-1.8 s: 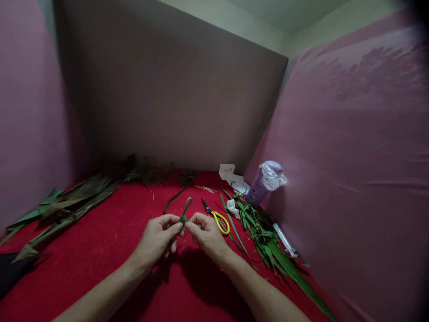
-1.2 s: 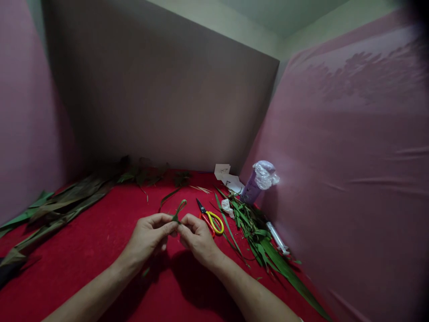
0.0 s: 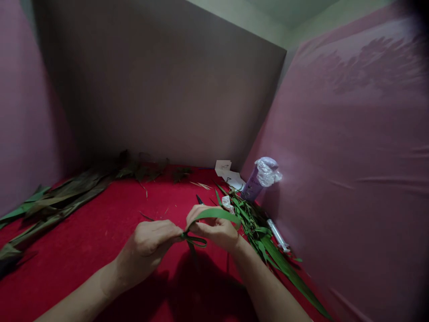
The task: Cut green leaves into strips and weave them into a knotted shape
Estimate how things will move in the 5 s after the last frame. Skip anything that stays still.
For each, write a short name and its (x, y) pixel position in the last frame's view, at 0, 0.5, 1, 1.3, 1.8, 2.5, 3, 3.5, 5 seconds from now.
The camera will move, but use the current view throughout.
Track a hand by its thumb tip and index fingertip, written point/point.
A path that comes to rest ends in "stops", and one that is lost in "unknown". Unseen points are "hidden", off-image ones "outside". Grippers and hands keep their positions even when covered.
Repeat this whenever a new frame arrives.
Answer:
woven green leaf strip: (186, 234) (182, 234) (185, 233) (186, 227) (182, 220) (176, 219) (177, 221) (183, 225) (182, 230)
left hand: (179, 238)/(186, 241) (166, 241)/(179, 234) (171, 237)/(185, 233) (178, 236)/(186, 230) (182, 224)/(181, 224) (178, 221)/(174, 222) (181, 222)/(176, 224) (178, 230)/(185, 228) (165, 242)/(183, 233)
right hand: (191, 227)/(190, 231) (192, 241)/(186, 238) (191, 233)/(189, 233) (190, 225)/(191, 226) (184, 219)/(184, 222) (176, 229)/(181, 236) (176, 234)/(179, 239) (204, 200)/(193, 197) (194, 244)/(194, 226)

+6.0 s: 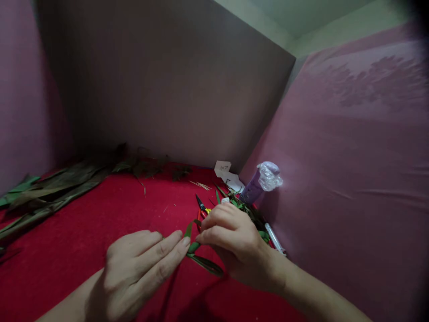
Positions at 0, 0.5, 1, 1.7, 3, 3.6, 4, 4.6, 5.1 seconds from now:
woven green leaf strip: (191, 248) (192, 253) (189, 241) (183, 227) (187, 233) (188, 235) (190, 235) (190, 231) (190, 230)
right hand: (210, 237)/(199, 247) (209, 248)/(199, 252) (212, 254)/(206, 255) (210, 237)/(205, 241) (207, 233)/(196, 232) (203, 233)/(192, 243) (194, 233)/(197, 224) (196, 226)/(197, 229) (199, 223)/(201, 230)

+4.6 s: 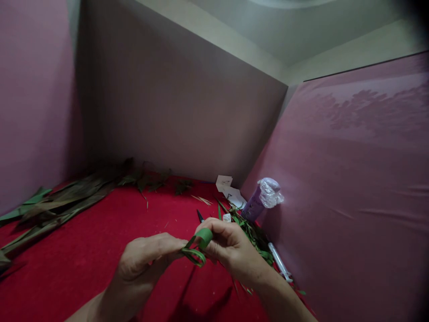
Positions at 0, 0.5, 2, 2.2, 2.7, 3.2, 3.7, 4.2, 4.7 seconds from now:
woven green leaf strip: (193, 247) (193, 246) (193, 247) (192, 243) (185, 242) (182, 236) (184, 238) (188, 247) (187, 239)
left hand: (178, 257)/(194, 252) (179, 256)/(194, 255) (183, 254)/(189, 250) (184, 253)/(189, 248) (185, 245)/(185, 245) (182, 240)/(184, 238) (179, 242)/(184, 240) (179, 251)/(190, 245) (172, 255)/(181, 239)
right hand: (199, 242)/(200, 245) (202, 239)/(204, 247) (196, 246)/(199, 243) (199, 241)/(199, 243) (194, 247)/(189, 242) (198, 247)/(190, 244) (193, 247)/(186, 238) (199, 258)/(208, 245) (192, 256)/(189, 244)

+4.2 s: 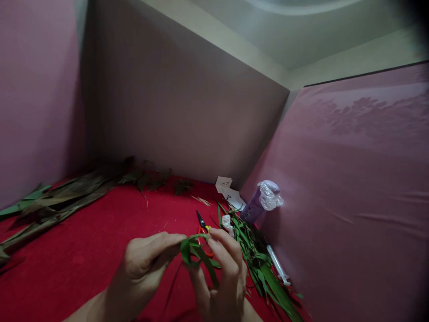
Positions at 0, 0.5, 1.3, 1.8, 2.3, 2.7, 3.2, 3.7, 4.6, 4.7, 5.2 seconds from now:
woven green leaf strip: (188, 247) (188, 239) (180, 234) (180, 234) (180, 232) (187, 232) (186, 231) (186, 252) (192, 269) (192, 270) (192, 265)
left hand: (179, 251)/(190, 245) (173, 255)/(182, 239) (168, 248)/(177, 233) (166, 247)/(178, 235) (168, 245)/(177, 235) (175, 239)/(182, 235) (178, 238)/(180, 237) (176, 255)/(183, 254) (161, 283)/(184, 279) (158, 284)/(182, 277) (164, 274)/(187, 273)
right hand: (199, 258)/(209, 245) (192, 256)/(190, 244) (187, 235)/(187, 241) (192, 227)/(191, 237) (186, 232)/(187, 236) (205, 217)/(199, 213) (189, 235)/(189, 237) (193, 231)/(189, 237) (207, 262)/(197, 258) stops

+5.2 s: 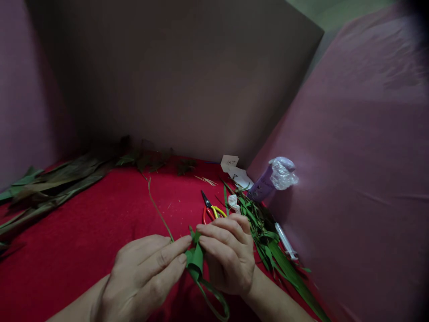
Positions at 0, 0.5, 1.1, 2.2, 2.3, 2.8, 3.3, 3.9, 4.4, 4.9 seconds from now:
woven green leaf strip: (194, 254) (192, 242) (190, 237) (192, 248) (193, 248) (195, 246) (194, 245) stops
left hand: (163, 263)/(189, 263) (178, 244)/(190, 244) (180, 237)/(186, 241) (178, 251)/(188, 250) (178, 252)/(187, 251) (177, 258)/(193, 252) (185, 250)/(198, 247) (180, 247)/(195, 244) (180, 245)/(191, 248) (183, 241)/(202, 239)
right hand: (210, 250)/(199, 247) (203, 243)/(194, 235) (200, 236)/(192, 235) (206, 243)/(193, 239) (208, 243)/(195, 240) (209, 245)/(197, 240) (205, 243)/(196, 238) (204, 243)/(196, 238) (203, 241)/(196, 237) (200, 242)/(194, 238)

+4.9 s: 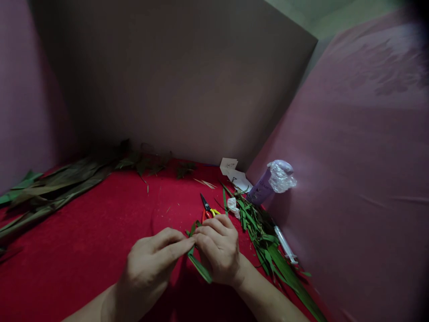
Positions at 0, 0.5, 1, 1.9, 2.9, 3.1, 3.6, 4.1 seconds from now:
woven green leaf strip: (192, 247) (187, 233) (187, 236) (184, 236) (184, 241) (186, 240) (184, 240) (186, 235)
left hand: (181, 245)/(200, 243) (187, 231)/(190, 229) (187, 229)/(189, 237) (185, 227)/(185, 238) (189, 229)/(184, 244) (189, 234)/(186, 237) (189, 237)/(184, 228) (188, 233)/(180, 245)
right hand: (198, 246)/(193, 242) (193, 233)/(195, 241) (191, 238)/(196, 242) (188, 236)/(192, 244) (190, 239)/(192, 248) (190, 238)/(193, 246) (190, 242)/(191, 250) (192, 234)/(195, 243)

